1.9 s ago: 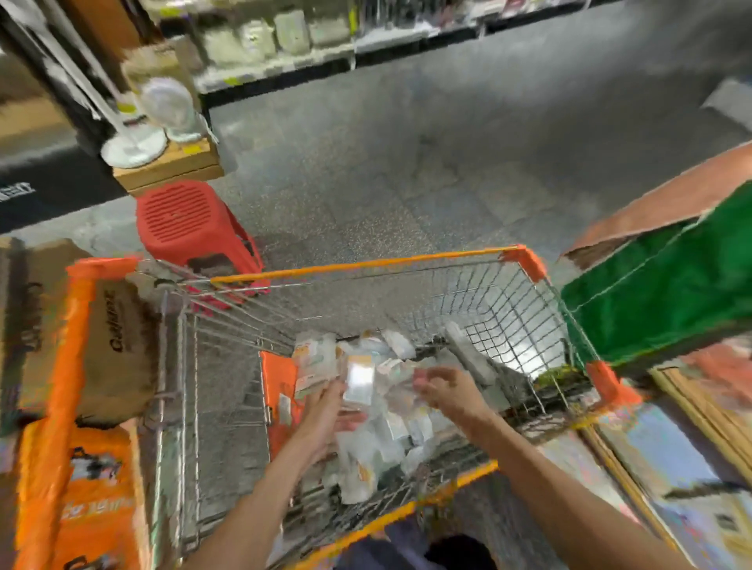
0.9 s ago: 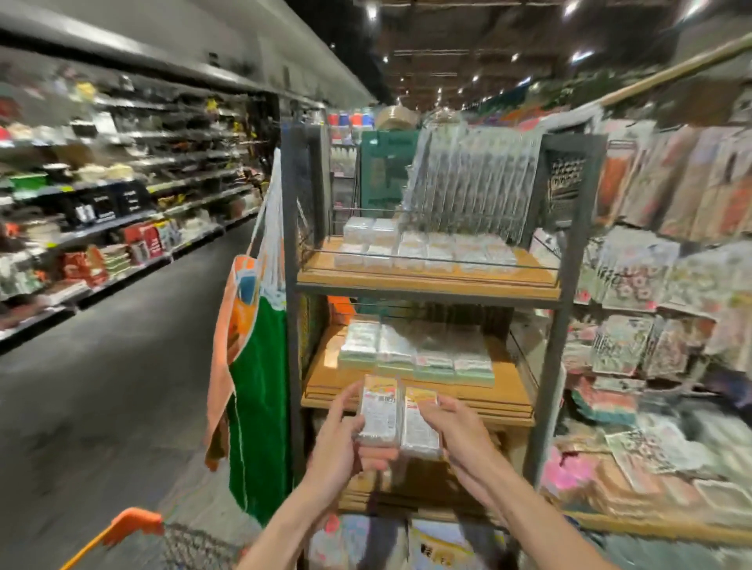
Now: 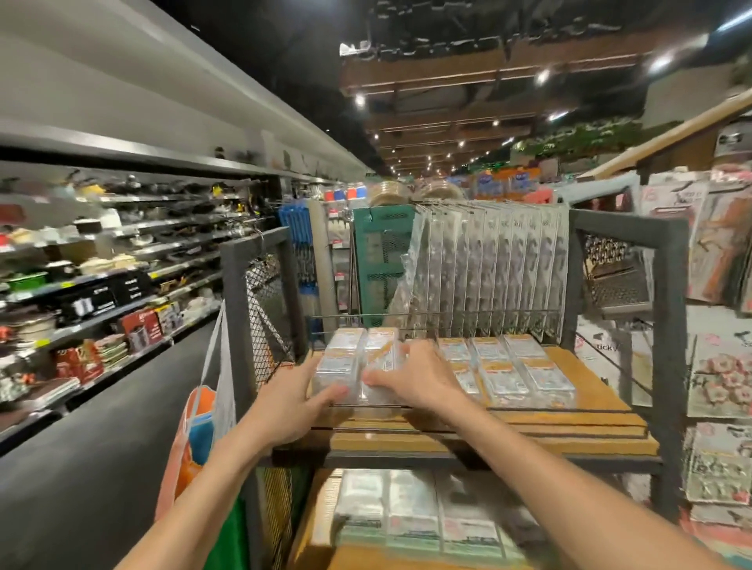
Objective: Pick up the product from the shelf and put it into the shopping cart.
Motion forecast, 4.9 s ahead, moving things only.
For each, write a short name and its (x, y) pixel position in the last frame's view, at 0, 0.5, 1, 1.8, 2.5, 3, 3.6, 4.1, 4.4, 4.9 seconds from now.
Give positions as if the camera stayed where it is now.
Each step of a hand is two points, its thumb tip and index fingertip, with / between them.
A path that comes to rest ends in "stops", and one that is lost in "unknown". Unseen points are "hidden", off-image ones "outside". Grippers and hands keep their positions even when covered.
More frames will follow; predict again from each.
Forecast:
small clear box with orange label: (336, 374) (337, 369) (336, 355) stops
small clear box with orange label: (378, 371) (377, 369) (373, 355) stops
left hand: (351, 383)/(343, 353) (346, 386)/(347, 345) outside/(221, 532) unknown
right hand: (361, 372)/(384, 368) (356, 364)/(392, 370) outside/(311, 501) outside outside outside outside outside outside outside

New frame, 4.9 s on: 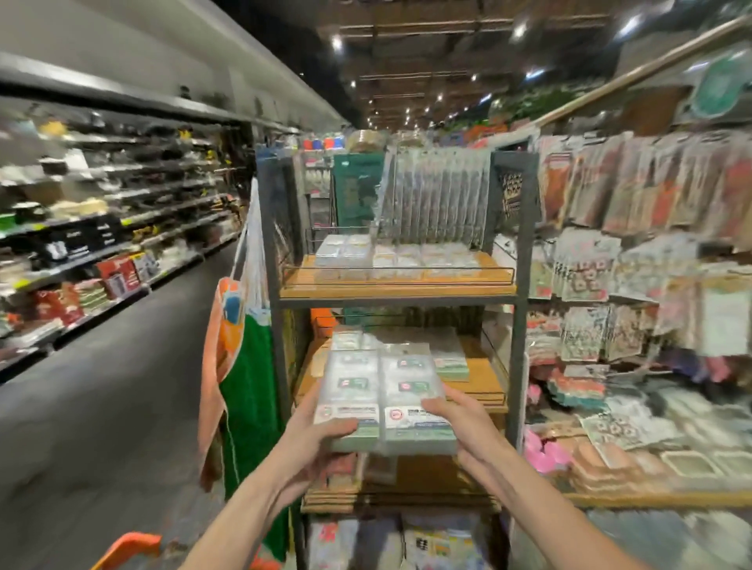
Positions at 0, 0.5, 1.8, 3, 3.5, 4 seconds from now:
long clear pack with green label: (350, 397) (353, 364) (351, 339) hidden hidden hidden
long clear pack with green label: (414, 397) (398, 367) (383, 339) hidden hidden hidden
left hand: (363, 431)/(353, 380) (353, 364)/(335, 348) (354, 334)/(347, 336) outside outside outside
right hand: (419, 408)/(417, 387) (398, 365)/(405, 356) (389, 333)/(402, 336) outside outside outside

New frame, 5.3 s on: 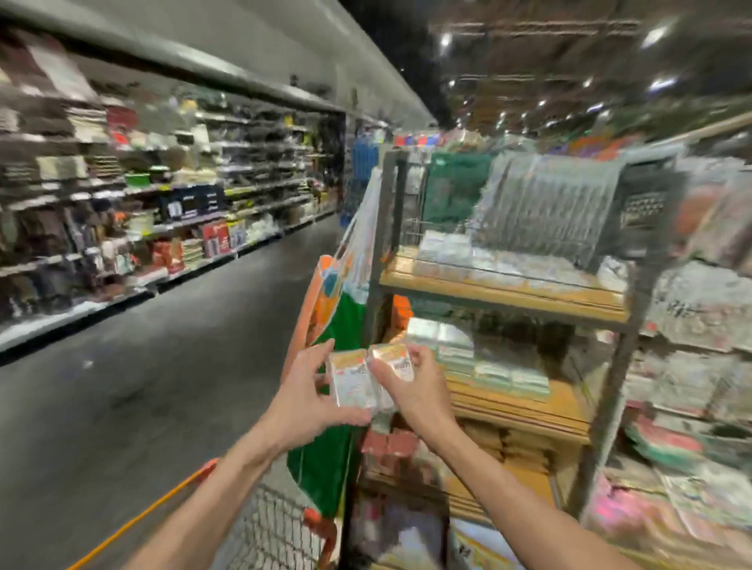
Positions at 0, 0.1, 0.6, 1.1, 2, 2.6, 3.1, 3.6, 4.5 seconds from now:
small clear box with orange label: (351, 380) (390, 368) (513, 242) (507, 240) hidden hidden hidden hidden hidden
small clear box with orange label: (394, 368) (431, 353) (546, 247) (529, 245) hidden hidden hidden hidden hidden
left hand: (373, 426)/(332, 344) (417, 410)/(376, 321) (538, 258)/(519, 219) (518, 247)/(512, 227) (483, 229)/(483, 218) outside outside outside outside
right hand: (370, 362)/(393, 349) (411, 348)/(425, 342) (544, 243)/(559, 232) (531, 229)/(533, 231) (505, 225)/(500, 212) outside/(229, 548) outside outside outside

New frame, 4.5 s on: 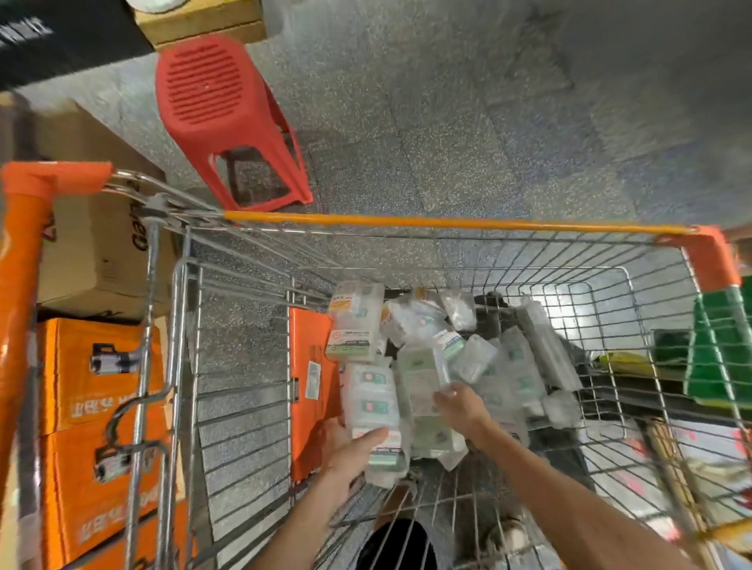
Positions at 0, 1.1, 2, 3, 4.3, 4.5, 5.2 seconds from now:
long clear pack with green label: (375, 417) outside hidden hidden hidden hidden hidden

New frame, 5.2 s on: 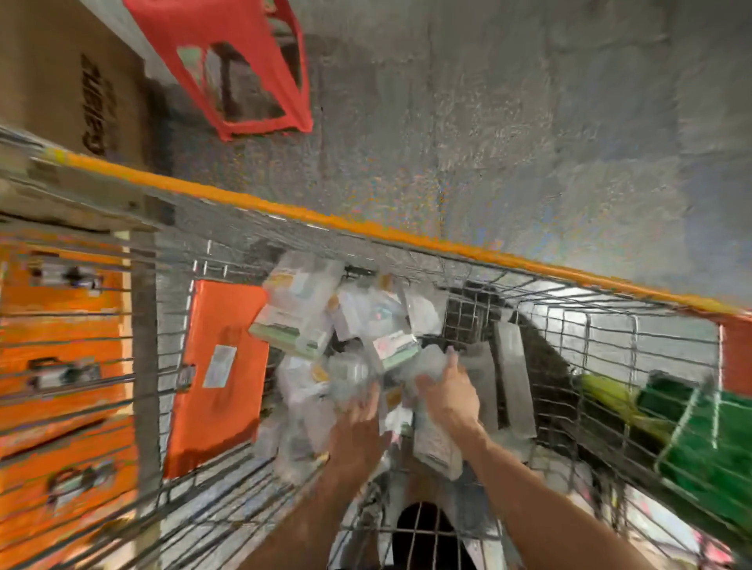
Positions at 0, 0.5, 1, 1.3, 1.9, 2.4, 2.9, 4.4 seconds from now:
small clear box with orange label: hidden (383, 409) (354, 410) (374, 435) hidden hidden hidden hidden
small clear box with orange label: (423, 367) (436, 391) (449, 407) (504, 565) hidden hidden hidden hidden
left hand: (397, 415)/(368, 371) (375, 412)/(379, 399) (356, 444)/(341, 392) (360, 520)/(345, 422) unknown
right hand: (425, 376)/(452, 347) (442, 403)/(446, 381) (423, 444)/(438, 441) outside unknown

